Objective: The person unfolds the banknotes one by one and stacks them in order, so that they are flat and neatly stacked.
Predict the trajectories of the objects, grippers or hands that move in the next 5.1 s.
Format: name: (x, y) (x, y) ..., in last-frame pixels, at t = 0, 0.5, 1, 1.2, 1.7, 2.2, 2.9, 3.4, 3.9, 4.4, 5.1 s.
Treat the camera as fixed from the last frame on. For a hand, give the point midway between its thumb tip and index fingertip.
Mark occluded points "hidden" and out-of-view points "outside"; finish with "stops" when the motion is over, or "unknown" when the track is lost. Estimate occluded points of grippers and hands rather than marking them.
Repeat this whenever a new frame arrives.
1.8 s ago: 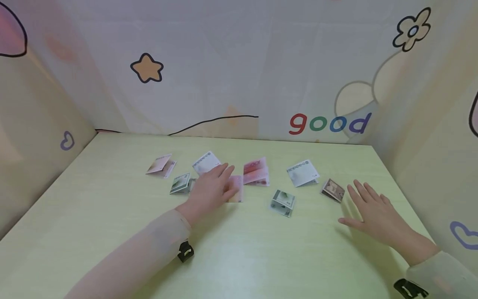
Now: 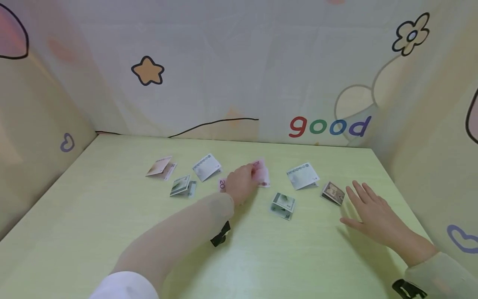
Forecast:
pink 100 banknote: (261, 174) (256, 171) (249, 168) (248, 172) (253, 198) (262, 229) (272, 221) (272, 225) (274, 236) stops
left hand: (258, 171) (252, 162) (242, 155) (238, 158) (246, 179) (261, 200) (252, 215) (247, 212) (250, 220) (252, 223) (255, 252)
right hand: (339, 199) (339, 199) (330, 192) (323, 189) (298, 182) (276, 191) (291, 197) (296, 208) (294, 228) (292, 236) (292, 242)

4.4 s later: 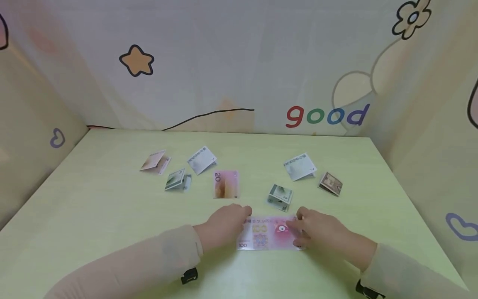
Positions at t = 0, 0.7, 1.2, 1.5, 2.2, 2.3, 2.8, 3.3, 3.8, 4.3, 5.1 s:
green 50 banknote: (202, 159) (202, 159) (202, 159) (202, 159) (202, 159) (202, 159) (202, 159) (213, 157) (204, 158) (200, 150) (221, 160)
left hand: (248, 216) (252, 245) (253, 242) (253, 241) (238, 201) (229, 187) (214, 157) (214, 158) (200, 147) (182, 143) (196, 159)
right hand: (289, 229) (289, 234) (285, 236) (284, 237) (278, 245) stops

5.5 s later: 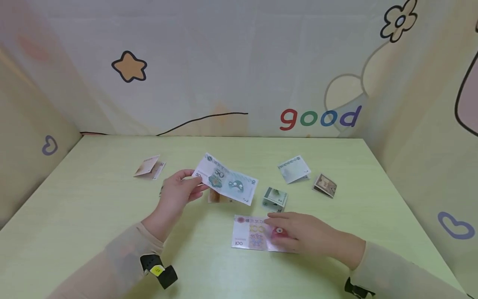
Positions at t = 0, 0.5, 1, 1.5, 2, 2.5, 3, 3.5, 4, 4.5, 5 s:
green 50 banknote: (226, 180) (240, 190) (253, 196) (259, 201) (264, 208) (266, 214) (267, 224) (266, 230) (267, 233) stops
left hand: (206, 175) (218, 183) (225, 189) (230, 195) (235, 201) (238, 206) (240, 213) (241, 218) (242, 221) (243, 222) (248, 234)
right hand: (269, 227) (270, 200) (280, 198) (287, 200) (293, 201) (295, 204) (292, 211) (290, 218) (289, 224) (289, 226) (287, 228)

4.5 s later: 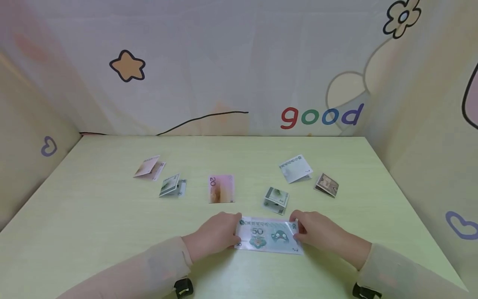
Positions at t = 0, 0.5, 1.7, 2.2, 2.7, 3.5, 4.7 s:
green 50 banknote: (296, 169) (296, 169) (296, 169) (295, 169) (297, 165) (293, 161) (279, 163)
left hand: (244, 223) (249, 235) (253, 254) (254, 253) (257, 250) (265, 220) (261, 173)
right hand: (290, 226) (288, 228) (314, 174) (307, 167) (307, 162) (305, 163) (263, 186)

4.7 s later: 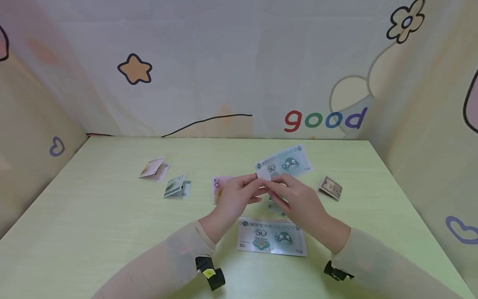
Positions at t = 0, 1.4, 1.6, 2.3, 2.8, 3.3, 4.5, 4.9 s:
green 50 banknote: (283, 165) (273, 201) (271, 207) (271, 222) (272, 230) (271, 236) stops
left hand: (265, 175) (243, 199) (242, 203) (242, 213) (244, 222) (244, 226) (254, 234) (253, 236)
right hand: (266, 188) (301, 193) (300, 199) (299, 210) (296, 220) (294, 227) (287, 243) (284, 247)

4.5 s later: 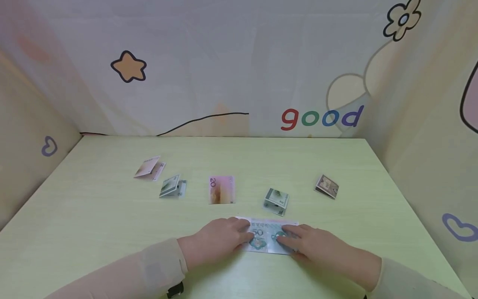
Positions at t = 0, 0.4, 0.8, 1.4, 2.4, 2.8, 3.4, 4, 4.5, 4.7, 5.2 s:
pinkish-brown 20 banknote: (149, 169) (149, 169) (149, 169) (149, 169) (153, 169) (143, 162) (157, 150) (196, 171) (231, 194) (244, 201) (252, 209)
left hand: (250, 234) (249, 236) (235, 227) (179, 185) (151, 167) (134, 160) (143, 158) (178, 174) (210, 193) (220, 199) (227, 203)
right hand: (284, 242) (281, 247) (275, 246) (270, 255) (272, 260) (272, 260) (268, 256) (267, 232) (269, 204) (273, 199) (280, 203)

